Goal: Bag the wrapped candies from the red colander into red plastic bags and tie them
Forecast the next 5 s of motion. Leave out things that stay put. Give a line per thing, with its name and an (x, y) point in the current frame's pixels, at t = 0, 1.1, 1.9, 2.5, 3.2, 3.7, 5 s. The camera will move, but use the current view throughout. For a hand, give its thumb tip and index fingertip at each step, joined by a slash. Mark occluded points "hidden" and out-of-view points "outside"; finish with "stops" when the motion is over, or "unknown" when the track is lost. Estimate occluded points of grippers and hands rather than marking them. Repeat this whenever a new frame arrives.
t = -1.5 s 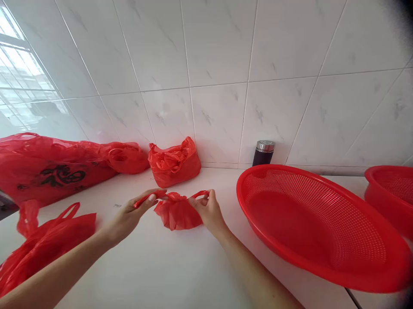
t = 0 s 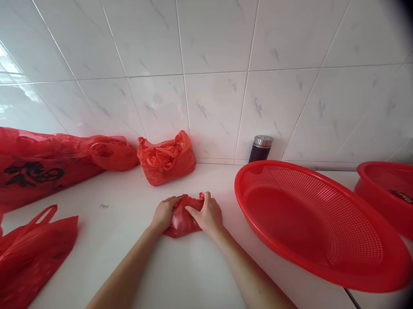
small filled red plastic bag: (185, 217) (180, 217) (179, 213) (186, 218) (191, 218) (189, 221) (66, 275)
left hand: (179, 204)/(186, 197) (158, 191)/(168, 197) (147, 188)/(159, 187) (182, 202)/(179, 188) (190, 208)/(189, 194) (193, 210)/(192, 205) outside
right hand: (192, 206)/(201, 199) (204, 198)/(212, 208) (204, 195)/(208, 205) (202, 197)/(210, 202) (204, 196)/(211, 197) (203, 196)/(211, 185) (201, 211)/(197, 209)

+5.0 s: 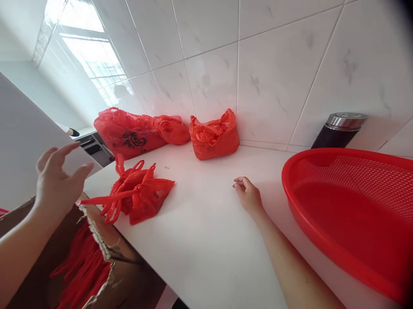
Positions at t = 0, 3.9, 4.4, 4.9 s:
left hand: (96, 162)/(83, 146) (219, 135)/(211, 126) (208, 125)/(206, 126) (198, 96)/(196, 105)

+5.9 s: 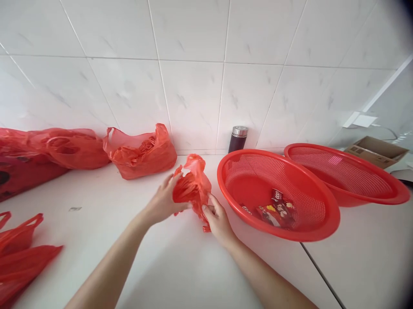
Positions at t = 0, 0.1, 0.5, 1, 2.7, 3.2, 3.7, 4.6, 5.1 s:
thin red plastic bag: (196, 189) (201, 193) (199, 194) (195, 204) (205, 250) (209, 261) (237, 280) (232, 254) (238, 254)
crumpled red plastic bag: (185, 187) (191, 192) (168, 159) (195, 160) stops
red and yellow wrapped candies: (266, 215) (266, 215) (266, 215) (266, 215) (266, 215) (266, 215) (266, 215) (257, 196) (248, 199)
left hand: (187, 199)/(181, 172) (191, 202)/(189, 181) (178, 163)/(174, 163) (183, 208)/(186, 198) (167, 224)/(161, 213) (166, 250)/(174, 238) (192, 261)/(197, 239) (198, 234)/(195, 221) (202, 239)/(200, 219)
right hand: (203, 206)/(205, 193) (205, 205)/(205, 193) (210, 205)/(207, 190) (206, 206)/(205, 188) (242, 284)/(220, 247) (250, 295)/(232, 247) (273, 226)/(261, 211) (249, 198)/(242, 192) (250, 208)/(239, 198)

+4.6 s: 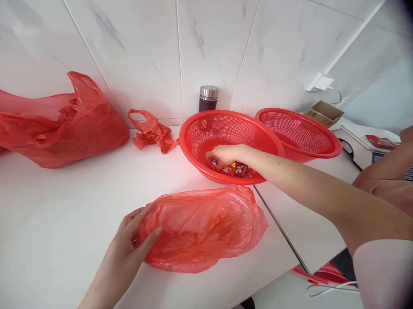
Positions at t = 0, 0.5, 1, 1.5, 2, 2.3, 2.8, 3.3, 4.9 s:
thin red plastic bag: (200, 229) (205, 229) (204, 238) (208, 229) (207, 229) (203, 238) (202, 238) (204, 230) (119, 270)
red and yellow wrapped candies: (226, 167) (206, 179) (189, 221) (196, 225) (196, 225) (196, 225) (196, 225) (196, 225) hidden
dark red wrapped candies: (242, 169) (242, 169) (242, 169) (241, 165) (231, 149) (188, 216) (194, 223) (199, 223) hidden
left hand: (158, 221)/(157, 205) (165, 225)/(163, 203) (164, 235)/(163, 203) (161, 232)/(160, 203) (160, 227)/(158, 202) (159, 229)/(154, 202) (157, 227)/(148, 202) (159, 227)/(160, 223) unknown
right hand: (219, 169)/(212, 164) (213, 188)/(197, 178) (184, 230)/(174, 221) (240, 177)/(235, 161) (225, 160)/(228, 148) (181, 240)/(190, 216) (210, 216)/(198, 221) (252, 189)/(237, 180) unknown

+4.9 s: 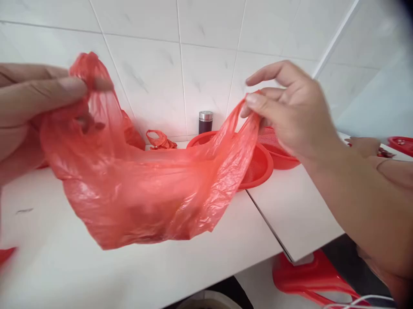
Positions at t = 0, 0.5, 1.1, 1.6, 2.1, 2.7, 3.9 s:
thin red plastic bag: (152, 189) (138, 183) (135, 197) (112, 191) (151, 206) (85, 207) (126, 221)
right hand: (238, 113)/(232, 101) (169, 98)/(162, 92) (140, 142)/(130, 130) (130, 158)/(120, 162) (148, 164)/(129, 159) (175, 198)/(174, 209) (175, 195)/(186, 205)

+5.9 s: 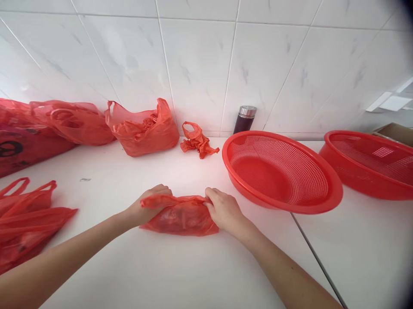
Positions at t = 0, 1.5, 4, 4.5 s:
red plastic colander: (371, 163) (371, 163) (381, 161) hidden
red plastic colander: (281, 172) (281, 172) (279, 171) (341, 169)
right hand: (209, 203)/(208, 205) (192, 207)/(197, 199) (367, 181)/(398, 183) unknown

